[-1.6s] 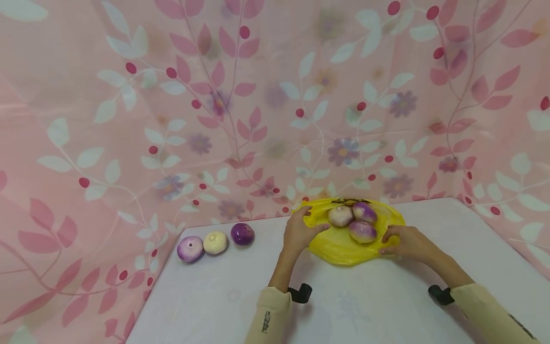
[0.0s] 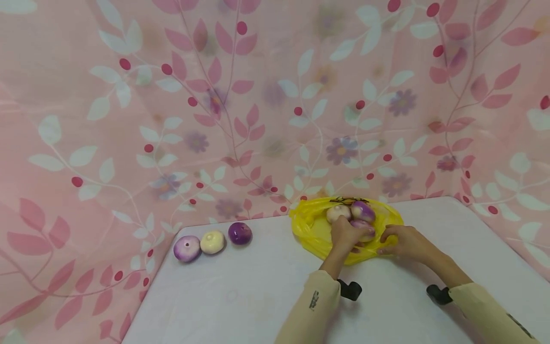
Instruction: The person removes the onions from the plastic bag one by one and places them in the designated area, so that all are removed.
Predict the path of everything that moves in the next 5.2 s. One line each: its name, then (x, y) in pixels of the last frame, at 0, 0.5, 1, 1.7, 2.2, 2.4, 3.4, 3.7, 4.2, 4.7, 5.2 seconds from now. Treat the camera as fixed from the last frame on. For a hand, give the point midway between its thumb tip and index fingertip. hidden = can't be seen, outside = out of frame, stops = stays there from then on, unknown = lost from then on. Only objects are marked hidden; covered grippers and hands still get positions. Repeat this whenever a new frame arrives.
mottled purple onion: (364, 230) (364, 230) (362, 229) (355, 229) (340, 222) (332, 221) (291, 226) (280, 231) (258, 245) (241, 253) (237, 254)
left hand: (364, 227) (366, 228) (363, 229) (357, 225) (340, 219) (332, 218) (291, 223) (280, 228) (257, 243) (239, 251) (235, 252)

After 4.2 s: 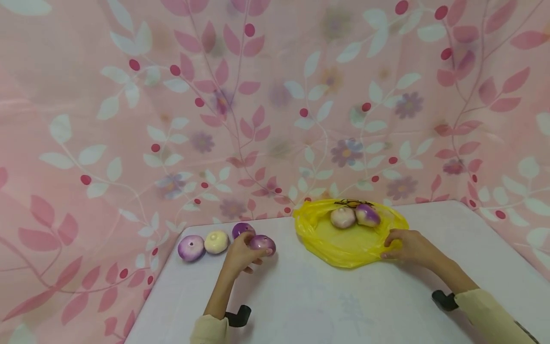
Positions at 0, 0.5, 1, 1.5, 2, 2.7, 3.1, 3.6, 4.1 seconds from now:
mottled purple onion: (262, 246) (245, 253) (240, 255) stops
left hand: (261, 243) (243, 251) (238, 252) (238, 252) (241, 245) (269, 231) (285, 224) (303, 218) (317, 213)

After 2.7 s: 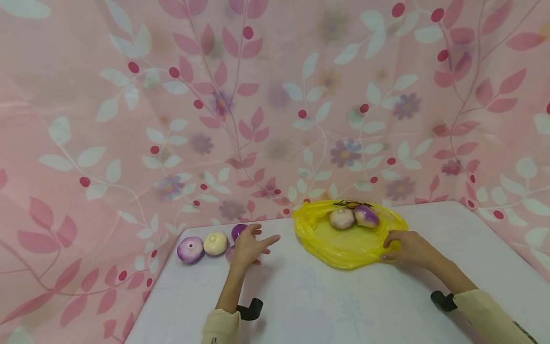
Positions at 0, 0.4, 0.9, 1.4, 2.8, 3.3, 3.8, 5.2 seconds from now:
left hand: (268, 232) (284, 225) (302, 219) (316, 214) (335, 215) (342, 218) (343, 219) (338, 222)

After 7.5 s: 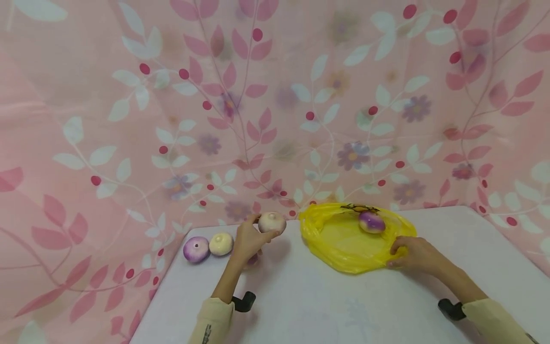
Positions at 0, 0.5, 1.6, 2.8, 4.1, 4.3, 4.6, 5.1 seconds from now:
pale pinkish-white onion: (272, 225) (244, 231) (216, 257) (217, 266) stops
left hand: (269, 225) (240, 231) (211, 258) (211, 265) (267, 233) (282, 229) (295, 227) (316, 222)

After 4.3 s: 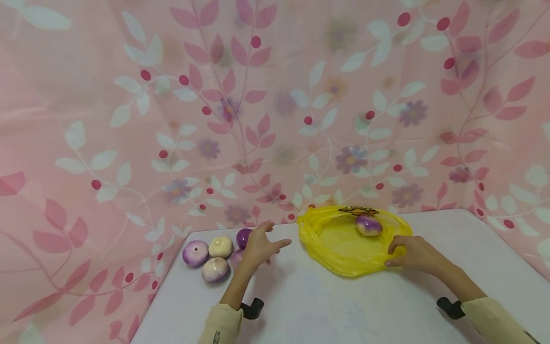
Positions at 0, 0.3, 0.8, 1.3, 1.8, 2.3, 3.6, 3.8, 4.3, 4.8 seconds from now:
left hand: (280, 232) (294, 230) (314, 225) (328, 224) (340, 220) (348, 222) (366, 225) (365, 226) (364, 226) (361, 223)

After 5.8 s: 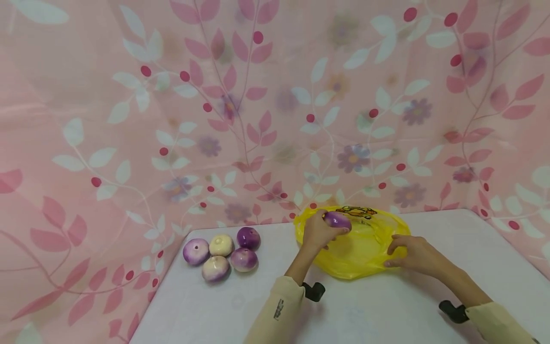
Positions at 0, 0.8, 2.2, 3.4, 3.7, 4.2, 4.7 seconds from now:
bright purple and white onion: (338, 223) (307, 225) (241, 234) (190, 258) (185, 266) (186, 273) (189, 272)
left hand: (338, 221) (307, 224) (236, 232) (185, 257) (181, 266) (181, 273) (183, 273)

